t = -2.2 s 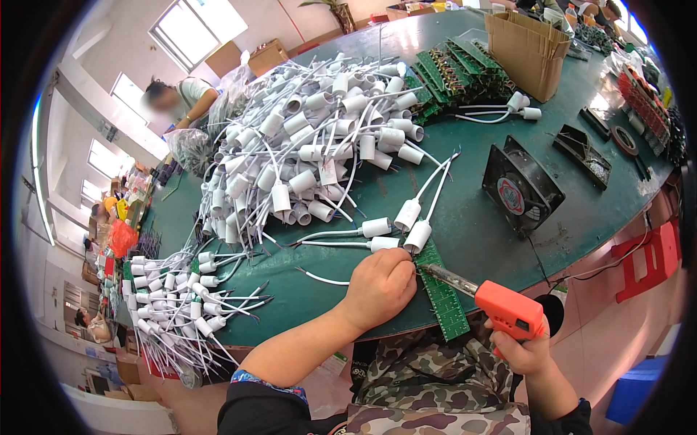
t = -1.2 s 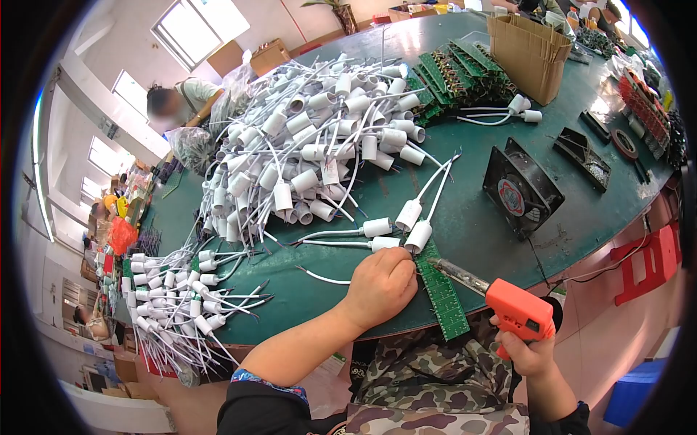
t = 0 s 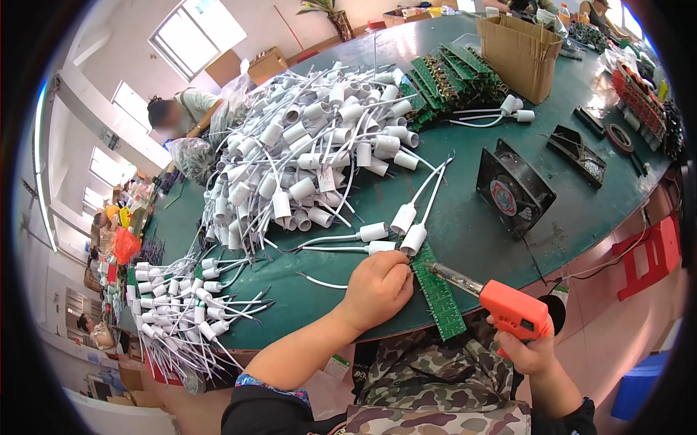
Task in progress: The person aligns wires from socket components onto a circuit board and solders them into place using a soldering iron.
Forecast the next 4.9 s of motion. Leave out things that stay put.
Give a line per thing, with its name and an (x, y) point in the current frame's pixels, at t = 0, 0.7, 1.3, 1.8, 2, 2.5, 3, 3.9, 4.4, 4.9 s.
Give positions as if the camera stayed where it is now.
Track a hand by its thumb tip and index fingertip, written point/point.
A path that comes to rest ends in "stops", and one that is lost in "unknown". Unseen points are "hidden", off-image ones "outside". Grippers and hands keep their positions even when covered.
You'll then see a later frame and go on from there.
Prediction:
orange soldering gun: (512, 307) (504, 309) (504, 310) (520, 306) (521, 305) (536, 301) (542, 298) (540, 301) (535, 307) (528, 310)
white socket with cable: (342, 287) (342, 288) (343, 288) (343, 288) (342, 288) (397, 274) (391, 264) (391, 264) (391, 264) hidden
white socket with cable: hidden hidden hidden hidden hidden hidden hidden (383, 292) (395, 284) (395, 277)
left hand: (408, 276)/(406, 274) (408, 276)/(406, 274) (408, 277)/(406, 275) (407, 277)/(405, 275) (407, 276)/(404, 275) (390, 286)/(397, 266) (323, 235)/(333, 220) (393, 302)/(383, 278) (403, 285)/(402, 275) (406, 287)/(410, 279)
right hand: (499, 339)/(501, 309) (491, 339)/(492, 315) (491, 340)/(492, 316) (505, 335)/(505, 312) (506, 334)/(507, 309) (521, 330)/(525, 299) (527, 328)/(536, 291) (526, 334)/(530, 295) (519, 337)/(522, 307) (512, 341)/(516, 310)

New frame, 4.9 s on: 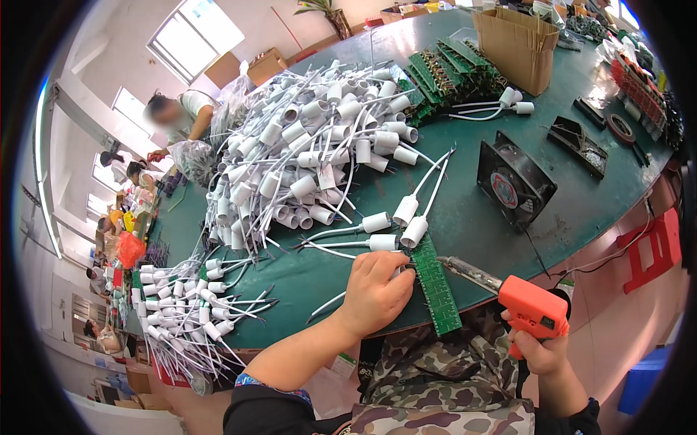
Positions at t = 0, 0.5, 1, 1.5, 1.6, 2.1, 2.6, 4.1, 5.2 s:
orange soldering gun: (531, 303) (515, 311) (508, 311) (506, 313) (507, 313) (520, 310) (520, 310) (510, 312) (518, 308)
white socket with cable: (396, 273) (398, 276) (398, 275) (401, 273) (401, 273) (341, 296) (341, 297) hidden (342, 294)
right hand: (515, 336)/(519, 304) (502, 339)/(501, 307) (496, 339)/(494, 316) (493, 340)/(493, 318) (494, 341)/(493, 319) (505, 342)/(507, 311) (505, 342)/(508, 312) (497, 341)/(497, 312) (503, 337)/(503, 314)

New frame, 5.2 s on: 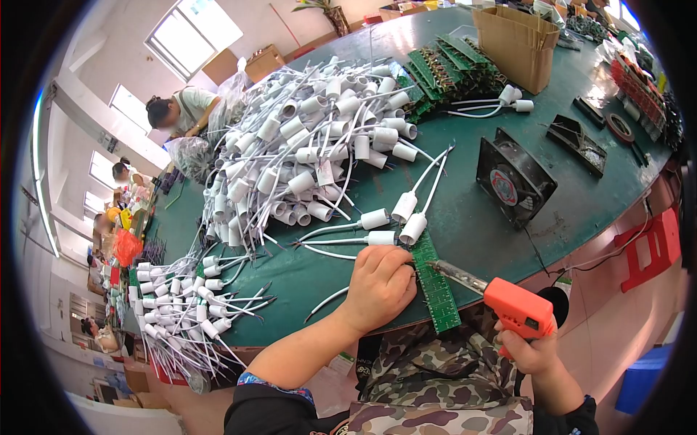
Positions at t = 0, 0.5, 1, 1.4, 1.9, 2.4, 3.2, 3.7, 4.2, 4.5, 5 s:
orange soldering gun: (517, 306) (521, 307) (523, 306) (523, 306) (522, 307) (512, 311) (508, 314) (523, 309) (525, 308) (531, 307) (541, 300)
white socket with cable: (341, 291) (341, 292) (341, 291) (336, 293) (339, 296) (341, 294) (343, 296) (342, 296) (342, 296) (331, 305) (397, 279)
left hand: (406, 278)/(408, 273) (407, 277)/(407, 274) (407, 279)/(407, 276) (408, 282)/(409, 277) (411, 277)/(410, 274) (411, 277)/(413, 273) (411, 277)/(414, 274) (412, 277)/(413, 274) (413, 276)/(412, 274) (407, 284)/(410, 271) (383, 295)/(387, 277)
right hand: (503, 335)/(503, 312) (506, 338)/(507, 311) (507, 337)/(509, 309) (507, 337)/(509, 308) (507, 339)/(509, 308) (498, 342)/(499, 314) (495, 341)/(494, 315) (506, 341)/(508, 313) (509, 338)/(511, 309) (515, 336)/(518, 306) (524, 333)/(528, 301)

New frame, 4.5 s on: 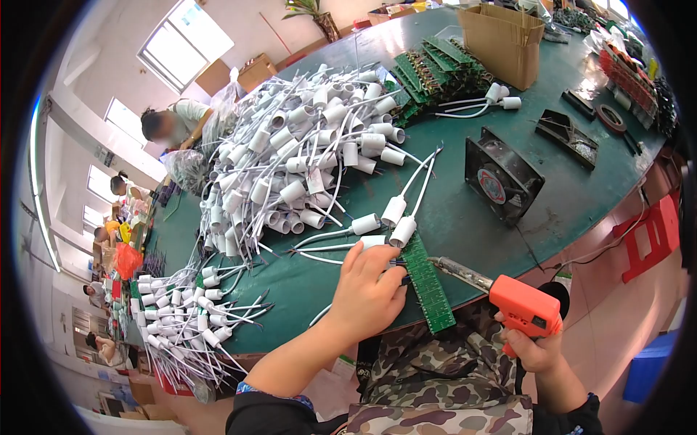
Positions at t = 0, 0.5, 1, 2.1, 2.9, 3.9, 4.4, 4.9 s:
orange soldering gun: (524, 304) (533, 297) (552, 287) (547, 290) (538, 302) (517, 323) (510, 322) (510, 322)
white socket with cable: (326, 310) (389, 281) (418, 251) stops
white socket with cable: hidden hidden hidden hidden (377, 291) (396, 289) (396, 288) hidden
left hand: (399, 287)/(401, 274) (376, 299)/(379, 280) (407, 266)/(424, 251) (326, 247)/(332, 213) (390, 283)/(388, 277) (404, 297)/(409, 288) (403, 297)/(409, 289) unknown
right hand: (509, 334)/(510, 304) (518, 331)/(521, 299) (534, 319)/(541, 283) (531, 320)/(536, 284) (522, 332)/(527, 297) (501, 354)/(504, 321) (496, 351)/(494, 327) (495, 353)/(495, 334)

